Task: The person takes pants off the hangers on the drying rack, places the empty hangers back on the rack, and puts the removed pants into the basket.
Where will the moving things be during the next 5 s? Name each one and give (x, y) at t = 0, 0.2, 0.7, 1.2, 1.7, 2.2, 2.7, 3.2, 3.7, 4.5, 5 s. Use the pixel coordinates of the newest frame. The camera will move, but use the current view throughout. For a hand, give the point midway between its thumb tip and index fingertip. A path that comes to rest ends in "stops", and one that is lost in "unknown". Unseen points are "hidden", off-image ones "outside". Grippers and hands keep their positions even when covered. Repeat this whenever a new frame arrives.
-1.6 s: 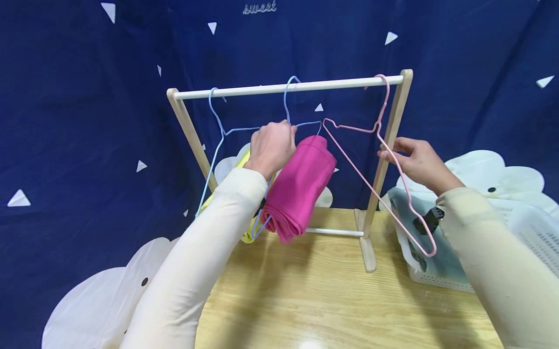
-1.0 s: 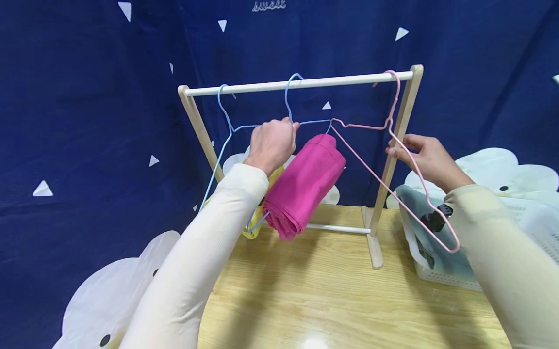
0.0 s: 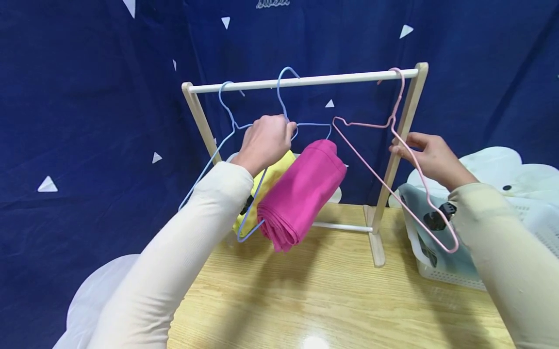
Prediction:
blue wire hanger: (286, 155) (282, 159) (280, 167) (284, 178) (292, 183) (293, 184) (296, 179) (297, 186) (299, 187) (303, 188) (295, 185)
folded magenta pants: (302, 194) (300, 198) (296, 208) (301, 222) (310, 218) (304, 222) (306, 225) (302, 237) (306, 240) (307, 241) (301, 239)
left hand: (290, 133) (286, 135) (284, 144) (288, 155) (297, 162) (298, 168) (303, 164) (299, 170) (304, 169) (303, 171) (296, 168)
right hand: (394, 147) (393, 147) (394, 147) (394, 147) (395, 149) (394, 149) (394, 148) (394, 147) (399, 146) (428, 154) (424, 183)

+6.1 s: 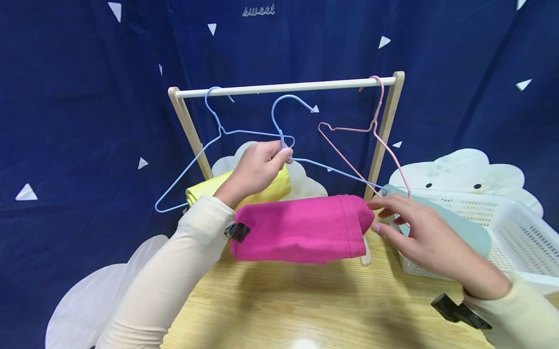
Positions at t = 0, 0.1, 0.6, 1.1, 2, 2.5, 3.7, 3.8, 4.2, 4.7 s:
blue wire hanger: (287, 178) (289, 178) (294, 179) (293, 179) (295, 181) stops
left hand: (291, 159) (292, 159) (294, 163) (294, 155) (298, 159) (299, 158) (301, 157) stops
right hand: (371, 217) (372, 216) (373, 217) (375, 215) (355, 219) (346, 219) (340, 220) (340, 220) (346, 212) (331, 221)

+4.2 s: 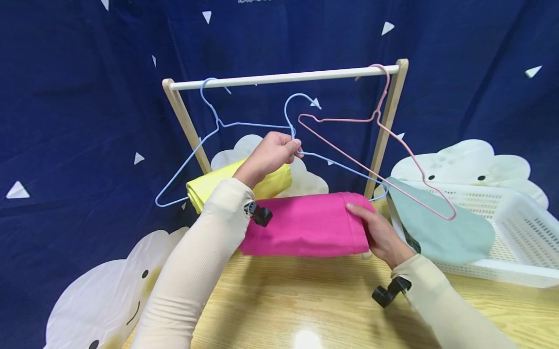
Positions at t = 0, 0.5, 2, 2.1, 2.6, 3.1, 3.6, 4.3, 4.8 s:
folded magenta pants: (307, 225) (301, 229) (306, 230) (307, 230) (313, 228) (312, 231) (308, 237) (311, 233) (314, 232)
left hand: (303, 150) (304, 153) (298, 160) (298, 160) (294, 157) (300, 158) (300, 163) (302, 167) (302, 169)
right hand: (347, 205) (332, 215) (341, 212) (341, 211) (348, 210) (343, 219) (341, 222) (344, 218) (348, 217)

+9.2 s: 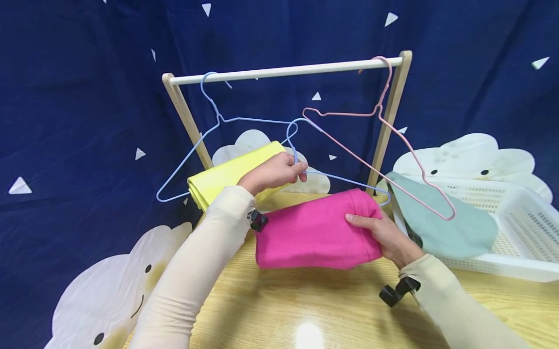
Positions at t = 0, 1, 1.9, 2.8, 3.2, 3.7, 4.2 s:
folded magenta pants: (319, 231) (321, 229) (327, 227) (326, 226) (329, 227) (336, 229) (344, 227)
right hand: (349, 215) (350, 213) (353, 215) (352, 215) (354, 215) (362, 218) (372, 216)

